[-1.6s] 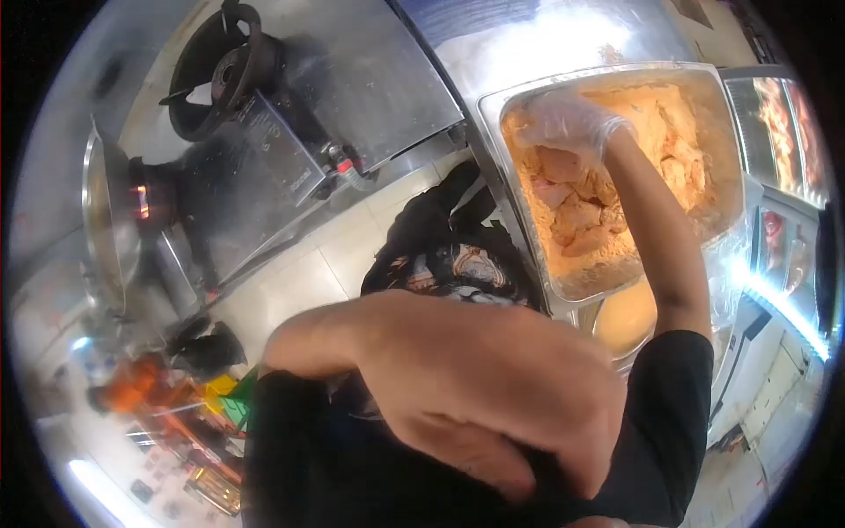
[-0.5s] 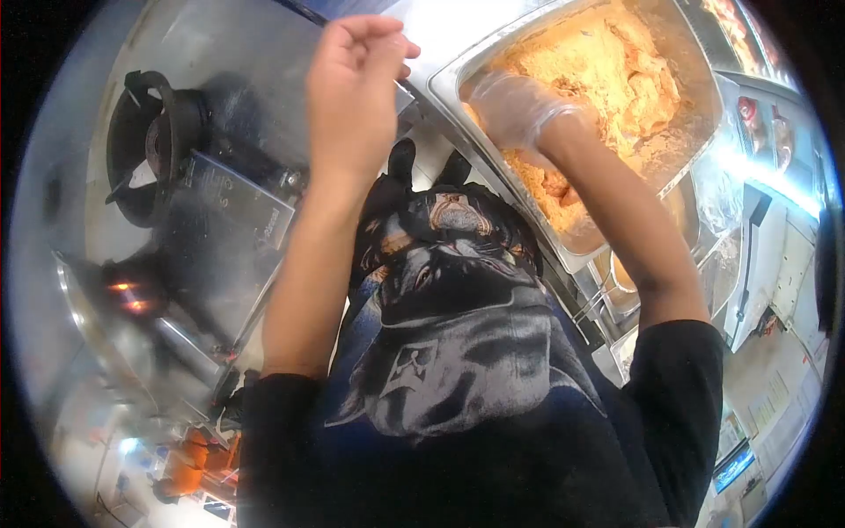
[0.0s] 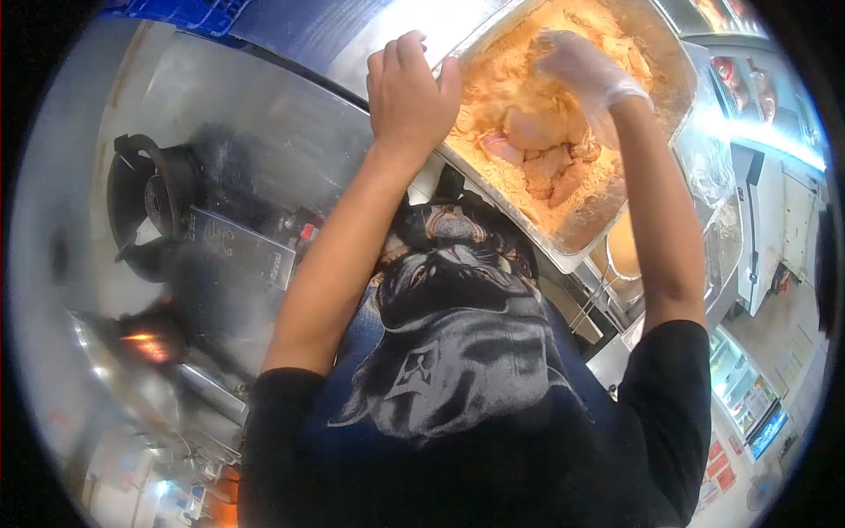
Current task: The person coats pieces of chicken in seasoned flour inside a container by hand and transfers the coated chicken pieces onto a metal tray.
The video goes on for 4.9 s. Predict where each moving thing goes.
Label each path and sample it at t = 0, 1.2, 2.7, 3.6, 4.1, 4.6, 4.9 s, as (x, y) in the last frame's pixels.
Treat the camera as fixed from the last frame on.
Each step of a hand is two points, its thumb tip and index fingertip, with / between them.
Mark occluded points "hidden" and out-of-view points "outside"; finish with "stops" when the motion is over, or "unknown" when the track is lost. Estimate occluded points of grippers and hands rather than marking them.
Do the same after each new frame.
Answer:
flour-coated chicken pieces: (541, 148) (538, 132) (541, 159) (545, 142) (538, 116) (553, 130) (535, 124)
left hand: (453, 64)/(424, 39) (452, 66)/(430, 43) (450, 66)/(426, 46) (453, 67)/(442, 48) stops
right hand: (541, 70)/(523, 49) (559, 69)/(557, 77) (518, 165)/(485, 118) (530, 78)/(532, 62) (525, 20)/(529, 18) (516, 97)/(516, 84) (559, 62)/(569, 52)

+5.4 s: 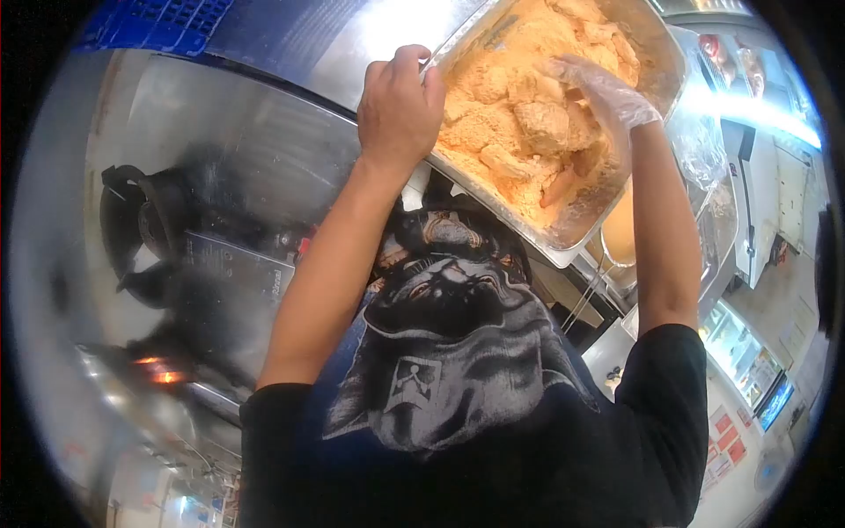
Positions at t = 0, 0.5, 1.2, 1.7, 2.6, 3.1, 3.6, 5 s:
flour-coated chicken pieces: (531, 127) (515, 123) (525, 98) (529, 110) (525, 129) (508, 110) (517, 134) (529, 132)
right hand: (547, 68)/(548, 66) (521, 132)/(495, 96) (524, 62)/(538, 29) (547, 18)/(539, 16) (509, 173)/(477, 124) (526, 82)/(515, 57) (526, 123)/(513, 111) (521, 179)/(487, 161)

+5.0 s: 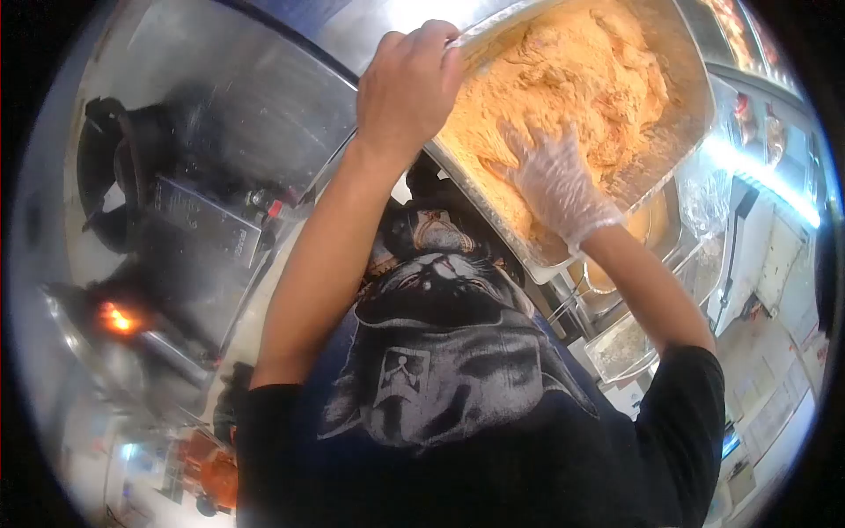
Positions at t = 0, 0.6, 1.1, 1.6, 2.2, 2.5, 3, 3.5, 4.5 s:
flour-coated chicken pieces: (541, 139) (553, 96) (545, 134) (553, 122) (532, 124) (543, 125) (541, 116) (522, 106) (531, 124)
right hand: (521, 184)/(490, 158) (567, 94)/(580, 68) (625, 111)/(629, 104) (615, 100)/(608, 93) (587, 77)/(594, 46) (598, 128)/(597, 105) (581, 93)/(579, 90) (508, 97)/(512, 46) (571, 23)/(581, 10)

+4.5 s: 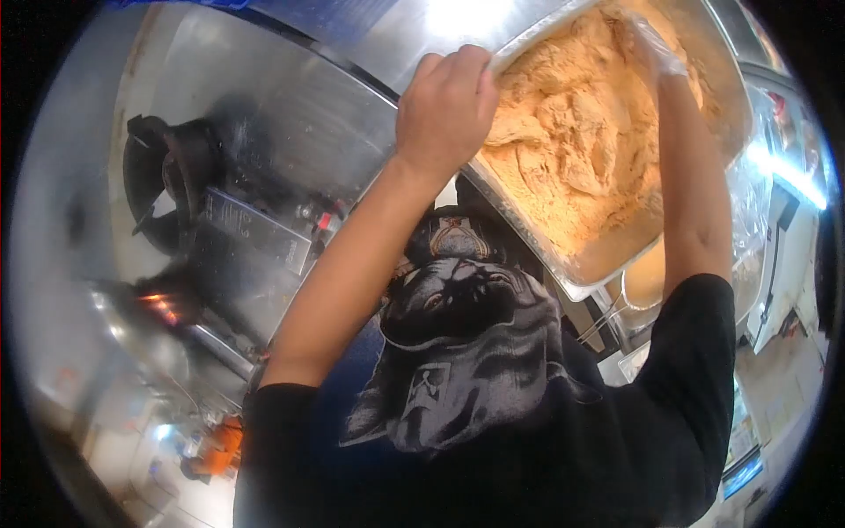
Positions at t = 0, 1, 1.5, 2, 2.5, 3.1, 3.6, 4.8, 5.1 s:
flour-coated chicken pieces: (570, 135) (549, 128) (556, 129) (575, 137) (559, 115) (581, 102) (572, 129) (569, 141) (548, 96)
right hand: (602, 27)/(612, 13) (572, 128)/(559, 80) (583, 128)/(601, 94) (648, 125)/(633, 96) (519, 145)/(600, 91) (619, 91)/(633, 57) (622, 139)/(619, 98) (565, 152)/(528, 107) (551, 107)/(561, 59)

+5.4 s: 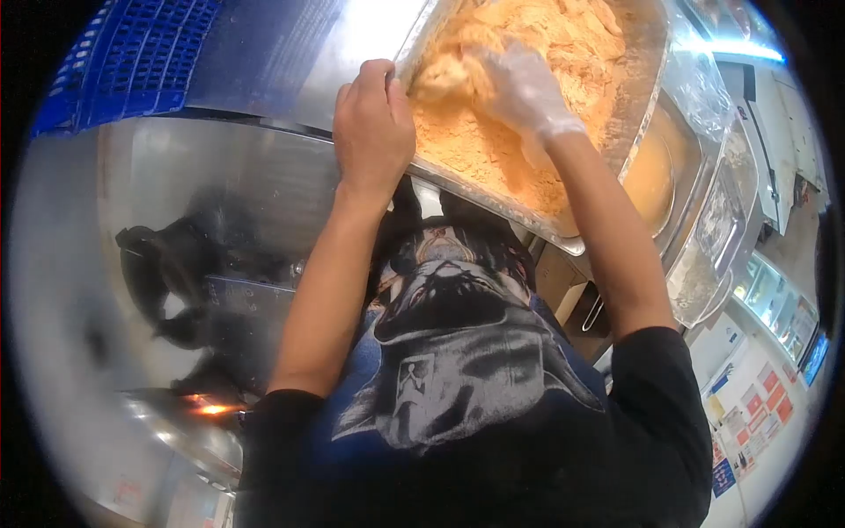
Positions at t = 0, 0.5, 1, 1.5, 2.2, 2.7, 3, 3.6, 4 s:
flour-coated chicken pieces: (465, 73) (512, 108) (506, 102) (488, 117) (487, 100) (483, 85) (502, 94) (481, 125) (508, 115)
right hand: (486, 79)/(482, 43) (563, 47)/(575, 51) (531, 29)/(521, 12) (465, 67)/(445, 32) (484, 92)/(464, 38) (483, 59)/(475, 18) (519, 28)/(509, 21) (406, 102)/(419, 103) (516, 177)/(471, 146)

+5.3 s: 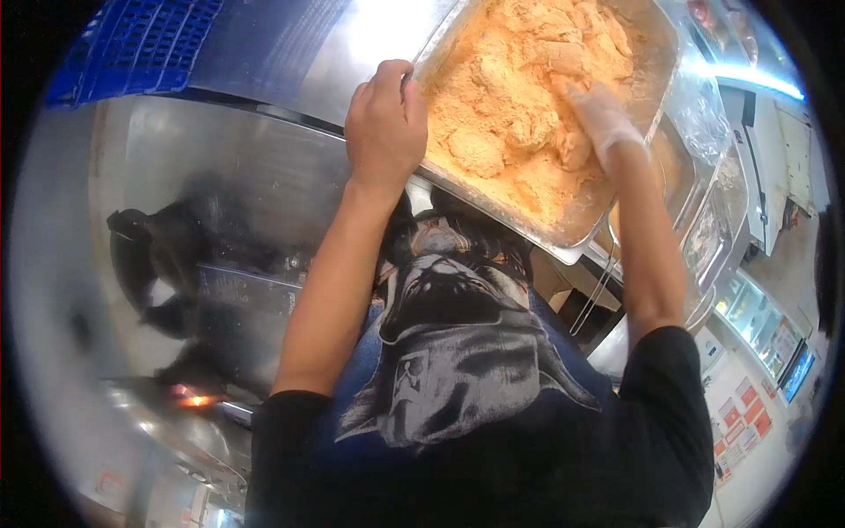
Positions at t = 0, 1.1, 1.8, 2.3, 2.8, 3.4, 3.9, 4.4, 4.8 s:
flour-coated chicken pieces: (526, 116) (508, 123) (477, 100) (475, 117) (533, 143) (533, 143) (530, 121) (533, 131) (519, 122)
left hand: (411, 86)/(406, 72) (412, 86)/(406, 72) (410, 86)/(405, 71) (409, 85)/(402, 68) (533, 151)/(524, 124) (617, 241)/(596, 230) (460, 91)/(452, 93) (460, 99)/(451, 101) (461, 102)/(454, 106)
right hand: (561, 93)/(578, 83) (493, 168)/(457, 131) (486, 101)/(470, 82) (478, 114)/(487, 82) (608, 64)/(572, 55) (619, 82)/(600, 60) (572, 50)/(580, 35) (575, 69)/(567, 70) (552, 86)/(540, 83)

